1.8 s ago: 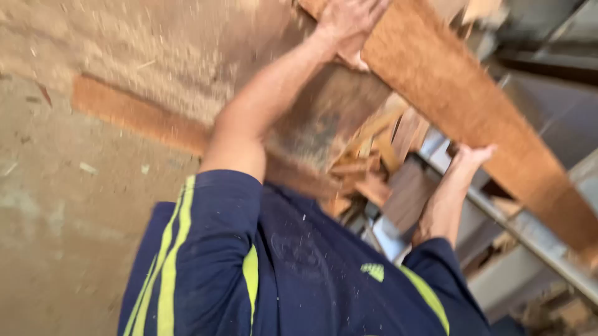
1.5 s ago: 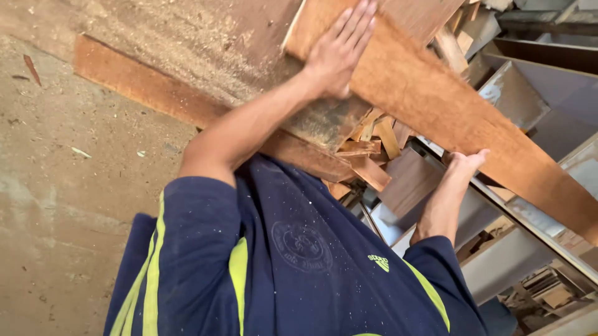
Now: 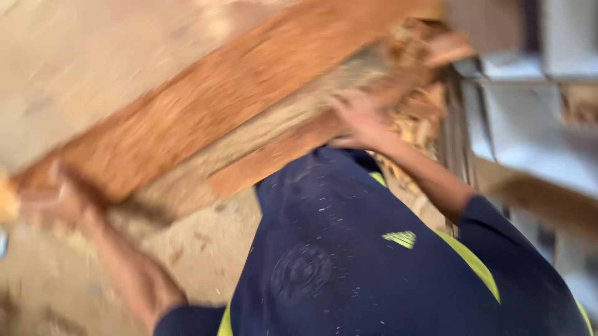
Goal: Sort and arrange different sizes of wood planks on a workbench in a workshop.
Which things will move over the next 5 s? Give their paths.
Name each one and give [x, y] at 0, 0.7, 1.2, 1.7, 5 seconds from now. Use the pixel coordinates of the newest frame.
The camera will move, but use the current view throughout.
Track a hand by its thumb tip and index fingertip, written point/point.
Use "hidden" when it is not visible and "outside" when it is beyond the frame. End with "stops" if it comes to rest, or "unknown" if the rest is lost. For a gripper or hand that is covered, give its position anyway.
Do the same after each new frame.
long wide wooden plank: [234, 93] [254, 68] [261, 90] [261, 90] [298, 40]
narrow wooden strip: [313, 135] [213, 138] [179, 85] [184, 82] [134, 46]
left hand: [64, 165]/[14, 183] [43, 132]/[25, 136] [28, 124]/[39, 136] [50, 125]/[42, 128] [209, 96]/[201, 22]
right hand: [336, 146]/[334, 101] [329, 133]/[324, 94] [247, 93]/[228, 50] [234, 85]/[210, 39] [357, 54]/[363, 19]

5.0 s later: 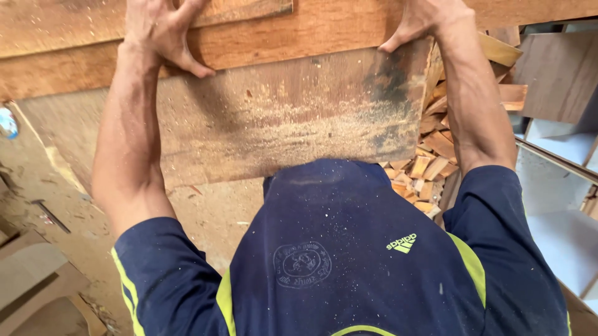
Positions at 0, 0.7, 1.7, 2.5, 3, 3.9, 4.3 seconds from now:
long wide wooden plank: [318, 28] [344, 8] [333, 3] outside [321, 2] [286, 23] [293, 28]
narrow wooden strip: [121, 21] [130, 13] [128, 12] [127, 36] [280, 163] stops
left hand: [209, 79]/outside [212, 84]/outside [215, 84]/outside [223, 77]/[221, 29] [275, 97]/[241, 3] [249, 73]/outside [253, 84]/outside
right hand: [387, 52]/[405, 7] [384, 56]/outside [382, 50]/outside [373, 46]/outside unknown

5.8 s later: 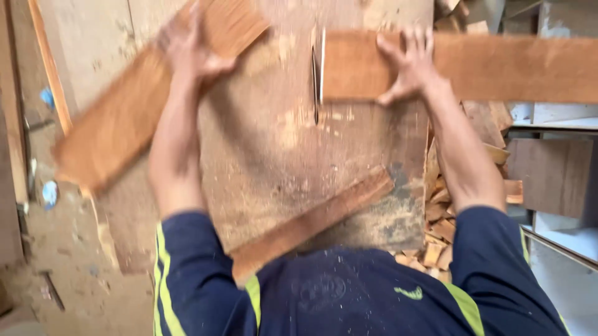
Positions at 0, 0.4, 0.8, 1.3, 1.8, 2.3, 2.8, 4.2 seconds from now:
long wide wooden plank: [462, 67] [512, 107] [524, 144] [541, 199] [541, 199] [541, 199] [519, 146] [368, 136]
narrow wooden strip: [313, 222] [313, 222] [313, 222] [332, 215] [435, 189] [481, 153] [483, 149] [298, 151]
short cut wooden board: [154, 93] [168, 168] [360, 319] outside outside [389, 298] [402, 319] [402, 319]
left hand: [240, 63]/[197, 8] [208, 173]/[195, 117] [334, 279]/[355, 220] [351, 311]/[351, 249] [366, 294]/[387, 234] [405, 232]/[412, 186] [349, 149]/[334, 145] [204, 200]/[202, 204]
right hand: [381, 103]/[381, 37] [420, 144]/[418, 78] unknown

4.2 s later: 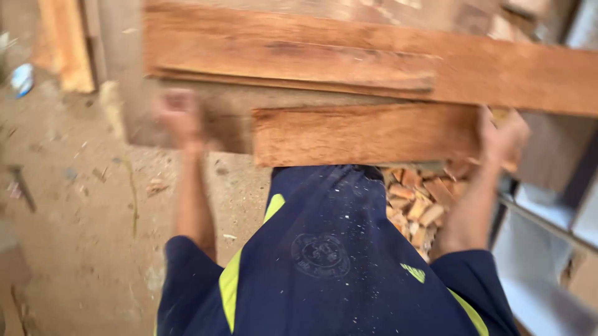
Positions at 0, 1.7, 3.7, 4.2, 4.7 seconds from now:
long wide wooden plank: [392, 54] [392, 54] hidden [407, 54] [412, 58]
narrow wooden strip: [294, 63] [271, 22] hidden hidden [294, 7]
left hand: [184, 90]/[181, 96] outside/[120, 6] unknown
right hand: [481, 105]/[496, 113] [371, 64]/[387, 17] unknown

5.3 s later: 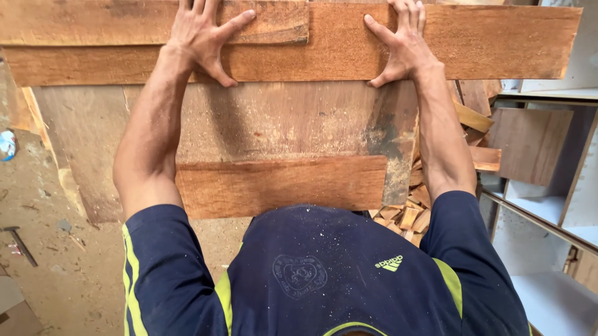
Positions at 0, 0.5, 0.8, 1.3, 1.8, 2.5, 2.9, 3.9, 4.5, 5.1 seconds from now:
long wide wooden plank: [313, 45] [309, 32] [305, 26] [454, 79] [457, 96] [310, 209] [302, 200] [258, 163] stops
narrow wooden strip: [154, 22] [140, 15] [131, 12] [108, 60] [248, 174] [172, 255] [172, 255] [172, 255] [243, 163] [249, 151]
short cut wooden board: hidden hidden hidden [152, 86] [257, 190] [286, 203] stops
left hand: [231, 91]/[254, 12] [226, 85]/[247, 1] [223, 80]/outside [172, 117]/[183, 42] [285, 212]/[312, 164] [194, 191]/[185, 173] [151, 193]/[151, 201] [125, 153]/[103, 148] [126, 109]/[117, 118] [136, 110]/[125, 122]
right hand: [376, 89]/[366, 19] [374, 79]/[364, 7] [372, 74]/[361, 2] [381, 118]/[377, 53] [388, 124]/[381, 55] [296, 245]/[245, 197] [218, 241]/[203, 212] [380, 174]/[397, 162] [352, 131]/[381, 112] [367, 117]/[383, 100]

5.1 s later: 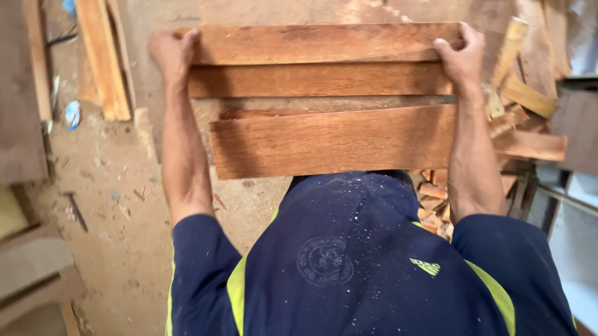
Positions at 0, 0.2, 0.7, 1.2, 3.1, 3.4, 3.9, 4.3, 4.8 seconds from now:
long wide wooden plank: [318, 79] [318, 79] [306, 66] [290, 56] [302, 21] [306, 14] [297, 13] [291, 11] [286, 7]
narrow wooden strip: [318, 44] [309, 38] [299, 34] [297, 17] outside outside outside outside outside
left hand: [192, 31]/[181, 45] [182, 34]/[170, 45] [283, 55]/[264, 7] [313, 86]/[340, 18] [306, 55]/outside [311, 54]/outside [306, 51]/outside [304, 49]/outside [304, 45]/outside
right hand: [437, 43]/[458, 24] [449, 48]/[446, 68] [393, 67]/[404, 43] [397, 64]/[391, 61] [403, 51]/[396, 33] [398, 42]/[391, 42] [403, 40]/[393, 44] [402, 36]/[391, 38] [404, 32]/[392, 36]

